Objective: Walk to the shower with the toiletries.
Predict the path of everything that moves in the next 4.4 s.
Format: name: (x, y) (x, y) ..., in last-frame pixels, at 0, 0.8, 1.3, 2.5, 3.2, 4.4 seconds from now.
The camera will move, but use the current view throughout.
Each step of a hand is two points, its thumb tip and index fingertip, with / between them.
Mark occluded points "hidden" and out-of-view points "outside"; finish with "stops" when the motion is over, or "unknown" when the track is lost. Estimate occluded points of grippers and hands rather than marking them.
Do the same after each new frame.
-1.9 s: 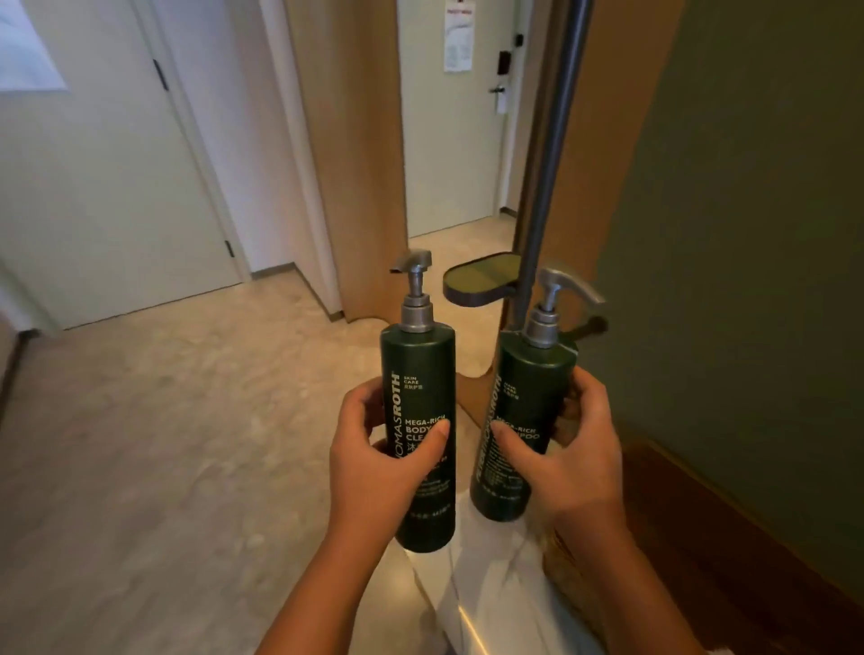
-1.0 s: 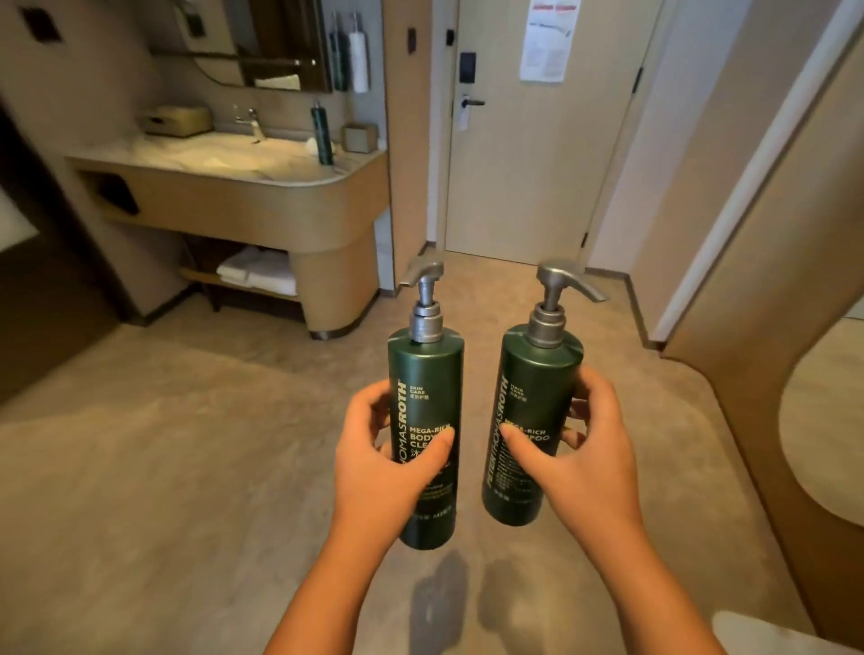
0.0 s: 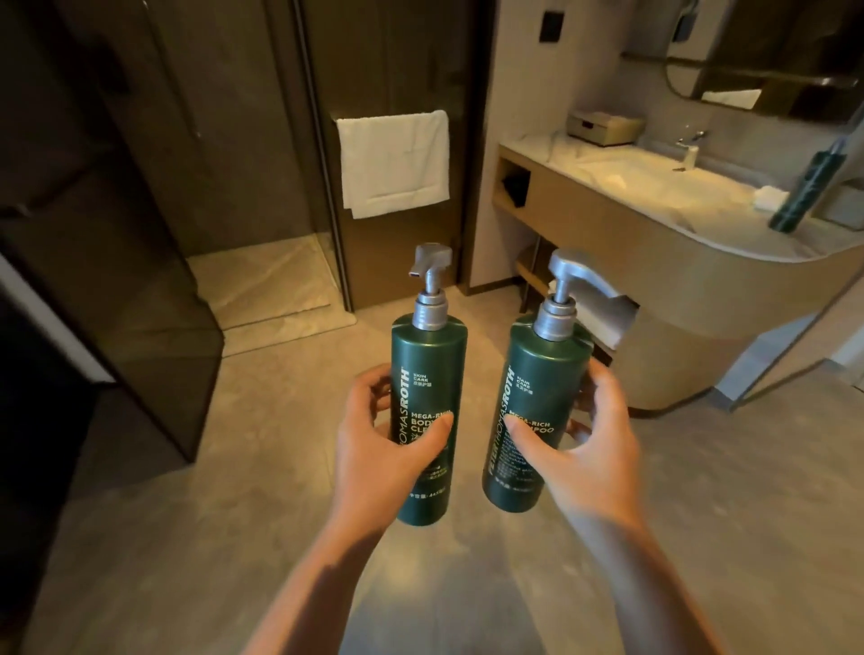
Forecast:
green body cleanser pump bottle: (427, 405) (297, 226) (234, 190) (197, 116) (181, 99) (129, 76)
green shampoo pump bottle: (535, 400) (347, 216) (273, 172) (223, 111) (202, 95) (143, 74)
left hand: (452, 422)/(410, 373) (314, 236)/(286, 207) (251, 198)/(222, 175) (209, 123)/(190, 109) (192, 105)/(175, 95) (139, 80)/(121, 72)
right hand: (501, 429)/(570, 360) (335, 234)/(355, 189) (264, 188)/(278, 149) (218, 121)/(224, 97) (199, 103)/(203, 84) (143, 82)/(135, 64)

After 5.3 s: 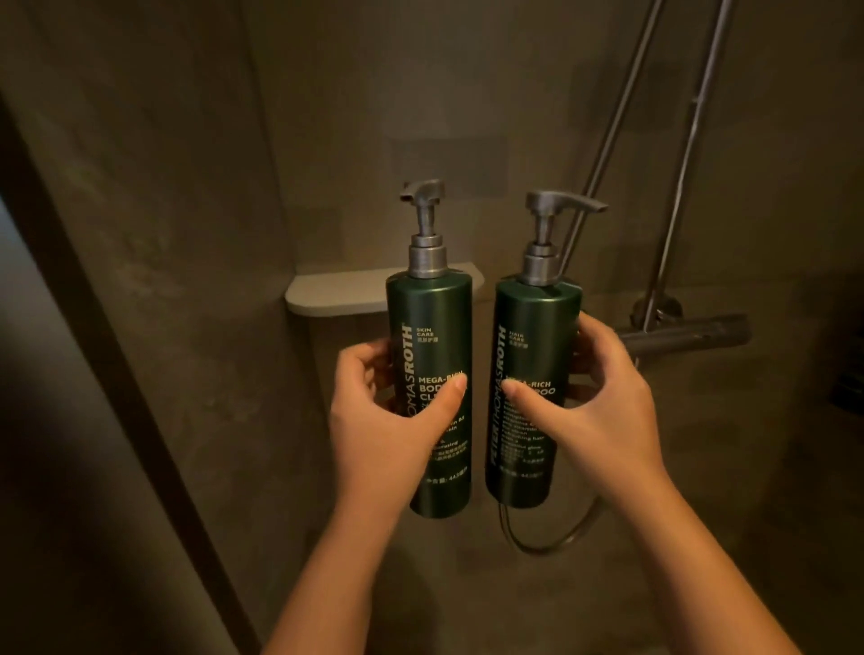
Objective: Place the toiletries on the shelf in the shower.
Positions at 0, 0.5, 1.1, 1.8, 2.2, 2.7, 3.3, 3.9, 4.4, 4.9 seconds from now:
green body cleanser pump bottle: (433, 371) (392, 229) (359, 167) (353, 185) (352, 186) (352, 192) stops
green shampoo pump bottle: (529, 373) (476, 230) (437, 168) (419, 183) (416, 185) (413, 190) (414, 189) (416, 191) (419, 192) (426, 190)
left hand: (467, 389)/(408, 345) (420, 232)/(368, 199) (384, 161)/(335, 128) (376, 178)/(332, 151) (375, 196)/(325, 159) (369, 220)/(330, 188) (377, 236)/(333, 196) (388, 238)/(333, 195) (382, 236)/(333, 196) (380, 232)/(334, 194)
right hand: (503, 389)/(553, 304) (457, 231)/(498, 158) (415, 157)/(451, 98) (397, 175)/(433, 130) (399, 185)/(436, 144) (405, 216)/(427, 176) (407, 230)/(430, 181) (403, 232)/(433, 189) (408, 230)/(436, 189) (412, 229)/(441, 185)

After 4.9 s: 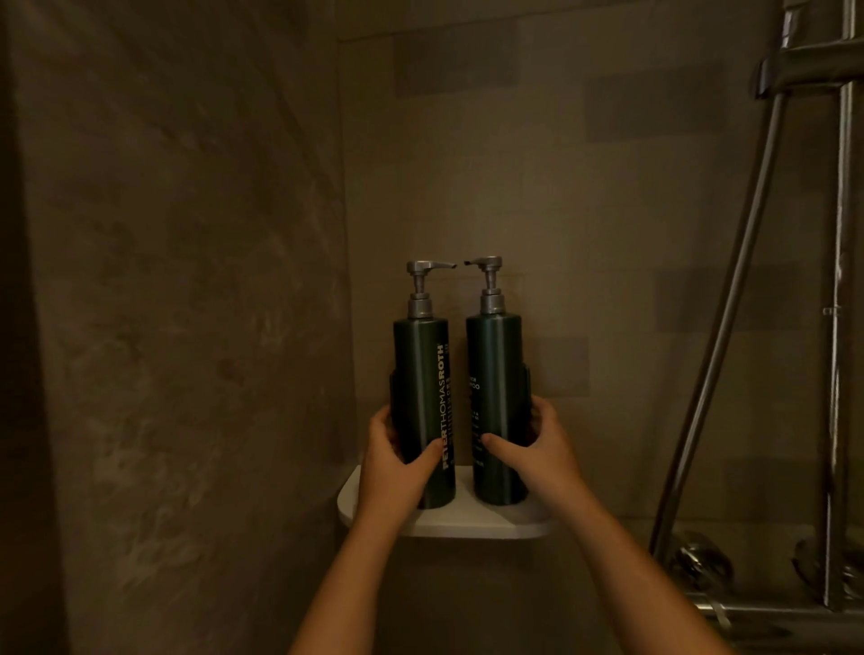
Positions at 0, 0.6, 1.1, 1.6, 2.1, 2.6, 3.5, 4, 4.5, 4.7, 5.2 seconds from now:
green body cleanser pump bottle: (423, 397) (418, 396) (417, 398) (423, 397) (437, 396) (437, 395) (440, 387) stops
left hand: (443, 440)/(400, 397) (440, 446)/(395, 400) (442, 445)/(392, 404) (453, 458)/(408, 411) (459, 467)/(424, 418) (456, 469)/(424, 420) (459, 454)/(438, 415) (454, 458)/(426, 408) stops
right hand: (479, 438)/(514, 388) (484, 441)/(519, 389) (484, 441)/(524, 388) (480, 449)/(521, 396) (475, 471)/(505, 417) (487, 470)/(505, 421) (489, 457)/(498, 417) (491, 457)/(502, 413) stops

